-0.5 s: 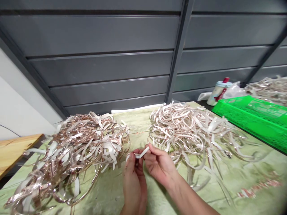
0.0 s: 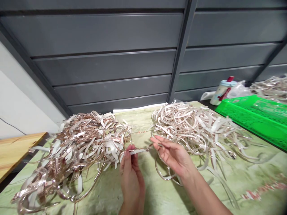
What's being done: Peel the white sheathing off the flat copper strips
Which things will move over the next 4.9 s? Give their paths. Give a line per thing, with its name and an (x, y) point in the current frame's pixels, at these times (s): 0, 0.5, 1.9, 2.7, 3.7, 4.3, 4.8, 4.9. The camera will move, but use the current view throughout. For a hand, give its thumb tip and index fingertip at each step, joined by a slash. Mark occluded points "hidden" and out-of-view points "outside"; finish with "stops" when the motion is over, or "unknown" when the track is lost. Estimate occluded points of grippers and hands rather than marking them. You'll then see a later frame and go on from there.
flat copper strip with white sheathing: (140, 150) (140, 152) (140, 154) (144, 158) (143, 155) (146, 156) (146, 153) (146, 153)
left hand: (129, 152)/(131, 149) (133, 154)/(135, 147) (138, 152)/(138, 151) (142, 150)/(143, 157) (141, 150)/(143, 150) (142, 151)/(143, 151) (141, 151)/(139, 151) (141, 151)/(139, 151)
right hand: (159, 144)/(157, 137) (146, 158)/(145, 160) (152, 147)/(151, 154) (153, 155)/(151, 151) (155, 160)/(150, 155) (158, 166)/(154, 164) (157, 159)/(154, 157) (156, 160)/(153, 158)

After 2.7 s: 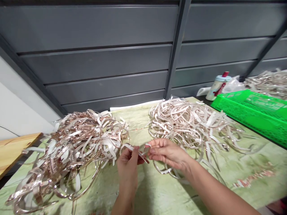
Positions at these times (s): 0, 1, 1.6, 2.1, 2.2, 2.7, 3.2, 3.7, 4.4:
flat copper strip with white sheathing: (140, 153) (140, 150) (143, 151) (142, 149) (143, 149) (143, 150) (150, 148) (143, 158) (138, 155)
left hand: (139, 146)/(140, 153) (137, 146)/(140, 146) (138, 147)/(140, 147) (137, 147)/(136, 147) (137, 147)/(136, 147) (138, 148)/(135, 150) (145, 150)/(149, 149) (142, 149)/(145, 147) (136, 150)/(138, 154)
right hand: (150, 151)/(148, 146) (151, 155)/(146, 151) (155, 161)/(151, 159) (153, 154)/(151, 152) (153, 155)/(150, 153) (150, 152)/(148, 153) (152, 142)/(153, 145) (146, 149)/(146, 154) (136, 156)/(139, 164)

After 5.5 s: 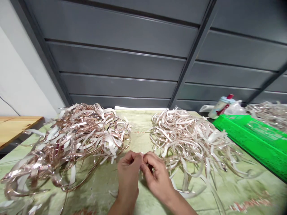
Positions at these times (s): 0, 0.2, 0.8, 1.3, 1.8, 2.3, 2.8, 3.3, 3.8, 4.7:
flat copper strip with white sheathing: (141, 159) (145, 157) (143, 159) (145, 158) (144, 159) (146, 159) (147, 156) stops
left hand: (142, 153)/(139, 165) (144, 153)/(145, 159) (144, 155)/(141, 163) (146, 154)/(146, 159) (145, 155)/(142, 164) (147, 154)/(148, 159) (145, 154)/(145, 154) (146, 157)/(150, 161) (146, 156)/(150, 160) (145, 157)/(148, 167)
right hand: (142, 161)/(147, 172) (144, 158)/(147, 167) (144, 163)/(148, 172) (145, 159)/(149, 169) (145, 164)/(148, 173) (146, 160)/(148, 169) (153, 159)/(149, 155) (150, 157)/(148, 159) (155, 153)/(150, 150) (152, 158)/(151, 160)

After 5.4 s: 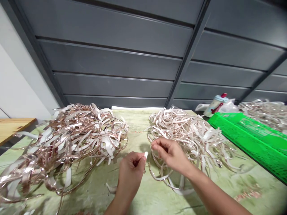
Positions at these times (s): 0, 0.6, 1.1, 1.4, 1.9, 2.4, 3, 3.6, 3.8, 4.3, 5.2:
flat copper strip with white sheathing: (149, 159) (150, 161) (147, 154) (140, 150) (137, 149) (139, 149) (134, 148) (133, 146) (133, 147) (133, 144) (140, 149)
short piece of white sheathing: hidden hidden hidden hidden hidden hidden (139, 150) (140, 149) (141, 149) (156, 136) (229, 115)
left hand: (146, 156)/(148, 162) (147, 157)/(147, 156) (143, 154)/(144, 152) (139, 152)/(142, 155) (136, 152)/(130, 147) (135, 150)/(136, 151) (131, 149)/(129, 149) (129, 148)/(128, 148) (128, 148)/(129, 147) (124, 147)/(126, 147) (138, 151)/(135, 150)
right hand: (153, 146)/(152, 150) (152, 157)/(155, 159) (146, 148)/(148, 156) (141, 149)/(143, 158) (141, 149)/(144, 155) (140, 149)/(142, 154) (144, 148)/(142, 152) (146, 147)/(144, 151) (147, 146)/(146, 150) (161, 137)/(160, 139) (245, 120)/(234, 120)

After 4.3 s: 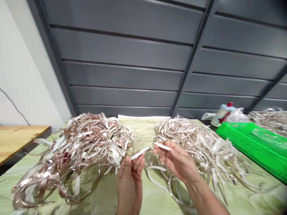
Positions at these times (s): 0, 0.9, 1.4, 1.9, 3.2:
flat copper strip with white sheathing: (140, 153) (147, 159) (162, 184) (163, 160) hidden
short piece of white sheathing: (162, 146) (230, 128) (219, 148) outside outside
left hand: (132, 156)/(134, 156) (146, 160)/(142, 160) (176, 183)/(163, 166) (171, 172)/(167, 186) (203, 141)/(222, 138)
right hand: (168, 148)/(167, 149) (244, 133)/(235, 133) (243, 157)/(228, 154) outside outside

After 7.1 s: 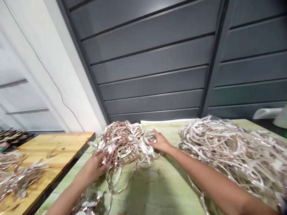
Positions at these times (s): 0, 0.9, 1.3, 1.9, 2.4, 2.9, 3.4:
flat copper strip with white sheathing: hidden (147, 116) (155, 154) (166, 157) (173, 164) (185, 174) (174, 176)
left hand: (108, 162)/(109, 152) (106, 159)/(105, 160) unknown
right hand: (149, 143)/(153, 129) (153, 123)/(148, 117) (154, 148)/(150, 144) (188, 175)/(178, 169) (180, 161)/(178, 160) (182, 159)/(178, 161) (171, 171)/(173, 186)

